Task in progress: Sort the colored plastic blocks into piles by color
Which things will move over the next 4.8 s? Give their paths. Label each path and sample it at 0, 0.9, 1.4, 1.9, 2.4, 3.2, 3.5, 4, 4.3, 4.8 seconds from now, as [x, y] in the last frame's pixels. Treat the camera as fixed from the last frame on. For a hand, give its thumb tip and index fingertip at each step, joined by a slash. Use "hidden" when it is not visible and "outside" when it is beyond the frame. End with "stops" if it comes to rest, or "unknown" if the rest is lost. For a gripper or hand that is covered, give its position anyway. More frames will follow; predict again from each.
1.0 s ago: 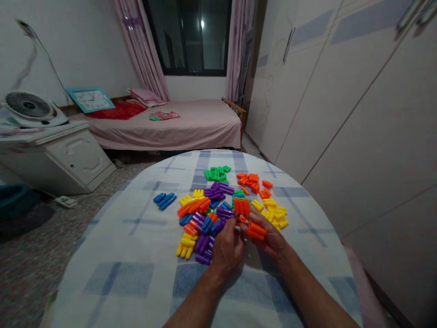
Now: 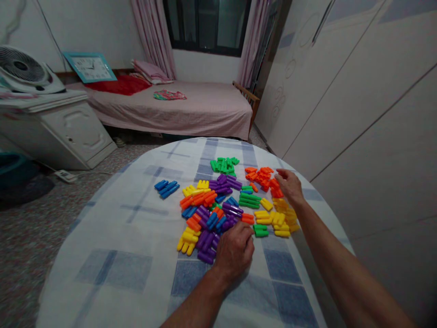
short green block: [261, 231] [261, 231] [261, 231] [259, 212] [257, 196] hidden hidden [224, 167] [217, 164] [207, 160]
long green block: [249, 201] [249, 201] [249, 201] [249, 201] [256, 203] [255, 203] [255, 203] [226, 173] [217, 163] [212, 165]
left hand: [250, 238]/[257, 237] [254, 252]/[257, 252] [261, 243]/[267, 237] [259, 231]/[261, 231] [252, 210]/[257, 204] [251, 209]/[251, 200] [252, 207]/[251, 201] [229, 171]/[230, 175] [216, 161]/[214, 159] [249, 193]/[248, 191]
right hand: [277, 175]/[276, 171] [309, 209]/[307, 202] [307, 211]/[305, 202] [305, 210]/[304, 201] [304, 210]/[301, 201] [302, 208]/[298, 200] [301, 208]/[297, 200] [300, 208]/[295, 200] stops

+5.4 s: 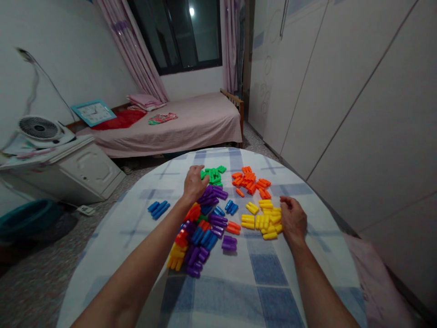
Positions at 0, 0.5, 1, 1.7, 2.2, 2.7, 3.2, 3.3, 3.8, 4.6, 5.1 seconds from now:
short green block: [203, 177] [201, 187] [201, 187] [201, 187] [201, 187] [201, 187] [201, 187] [201, 187] [201, 187] [201, 187] hidden
short blue block: [231, 208] [231, 208] [231, 208] [201, 198] [153, 209] [149, 219] [149, 219] [149, 219] hidden hidden hidden
blue block: hidden hidden hidden hidden [208, 208] [208, 208] [212, 206] [202, 201] [152, 215] [148, 224] [148, 224]
green block: hidden hidden hidden [206, 219] [206, 219] [206, 219] [206, 219] [206, 219] [206, 219] [206, 217] [191, 176]
left hand: [207, 176]/[206, 168] [216, 210]/[219, 207] [220, 208]/[219, 199] [206, 198]/[206, 190] [160, 205]/[156, 200] [209, 212]/[210, 210] [212, 208]/[214, 197] [206, 203]/[207, 191] [157, 212]/[154, 205] [204, 220]/[205, 218] [196, 181]/[194, 179]

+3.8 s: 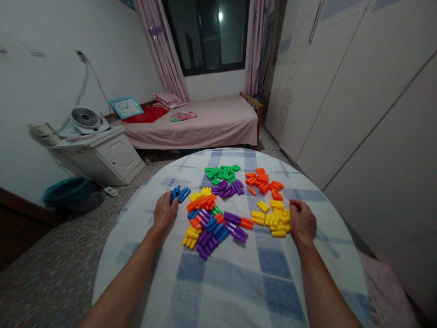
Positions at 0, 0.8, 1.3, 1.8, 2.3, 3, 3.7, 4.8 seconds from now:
green block: [216, 211] [217, 210] [207, 171] stops
cluster of purple blocks: [226, 190] [226, 190] [226, 190] [231, 189] [226, 199] stops
long blue block: [221, 234] [221, 234] [221, 234] [221, 234] [221, 234] [221, 234] [216, 231] [238, 226]
short blue block: hidden hidden hidden hidden [212, 225] [212, 225] hidden [226, 247]
short purple block: [240, 235] [240, 235] [240, 235] [240, 235] [240, 235] [240, 235] hidden [242, 251]
left hand: [175, 198]/[173, 192] [216, 211]/[217, 209] [212, 175]/[210, 174] [234, 189]/[233, 185] [207, 203]/[207, 196] [185, 203]/[192, 202] [187, 203]/[196, 206] [187, 203]/[190, 202]
right hand: [294, 207]/[290, 201] [294, 207]/[290, 201] [294, 207]/[290, 202] [294, 207]/[290, 202] [294, 207]/[289, 201] [296, 207]/[292, 200] [221, 236]/[207, 223] [234, 225]/[238, 226]

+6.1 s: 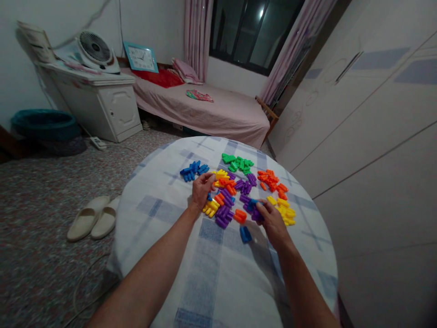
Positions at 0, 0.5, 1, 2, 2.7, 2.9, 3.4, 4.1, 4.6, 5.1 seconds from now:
long blue block: [253, 203] [220, 180] [186, 174] [182, 165] [182, 165] [182, 165] [182, 165] [182, 165] [182, 165] hidden
short blue block: [245, 234] [245, 234] [245, 234] [236, 201] [239, 201] [241, 202] [242, 201] [223, 177] [206, 177] [199, 166]
left hand: [215, 176]/[215, 177] [219, 180]/[220, 179] [190, 174]/[189, 167] [221, 190]/[223, 192] [219, 188]/[222, 188] [218, 187]/[221, 188] [219, 185]/[221, 184] [225, 188]/[224, 173] [211, 177]/[211, 173] [200, 165]/[199, 161]
right hand: [256, 202]/[253, 203] [223, 182]/[223, 180] unknown

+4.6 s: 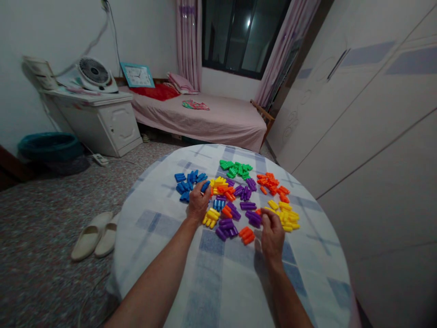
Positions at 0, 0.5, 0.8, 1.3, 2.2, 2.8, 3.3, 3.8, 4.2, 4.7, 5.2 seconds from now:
short blue block: [204, 187] [196, 177] [188, 180] hidden hidden hidden hidden hidden hidden hidden hidden
short orange block: [247, 235] [247, 235] [247, 235] [247, 235] [247, 235] [247, 235] [247, 235] [247, 235] [247, 235] [244, 231] [261, 215]
bunch of purple blocks: [227, 230] [227, 230] [227, 230] [227, 230] [227, 230] [227, 230] [234, 219] stops
left hand: [210, 187]/[210, 183] [198, 175]/[197, 171] [188, 182]/[189, 175] [201, 191]/[205, 184] [226, 187]/[227, 183] [226, 244]/[228, 210] [249, 242]/[257, 227] [228, 191]/[227, 187] [214, 186]/[216, 188] stops
right hand: [263, 215]/[259, 210] [263, 222]/[258, 218] stops

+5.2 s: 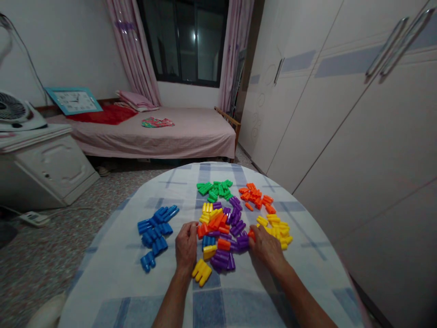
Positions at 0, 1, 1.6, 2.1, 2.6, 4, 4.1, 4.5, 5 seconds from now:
short orange block: [253, 234] [261, 201] [266, 201] [264, 198] stops
short orange block: [253, 231] [260, 204] [262, 211] hidden hidden hidden hidden hidden hidden
long orange block: [216, 221] [216, 221] [216, 221] [216, 221] [216, 221] [214, 227] [226, 216] [243, 201] [243, 201]
right hand: [252, 235]/[250, 230] [260, 202]/[261, 196] [270, 204]/[276, 194] [257, 208]/[261, 197] [232, 206]/[231, 198] [213, 233]/[213, 216] [223, 219]/[225, 205] [225, 215]/[224, 203] [203, 238]/[199, 233]

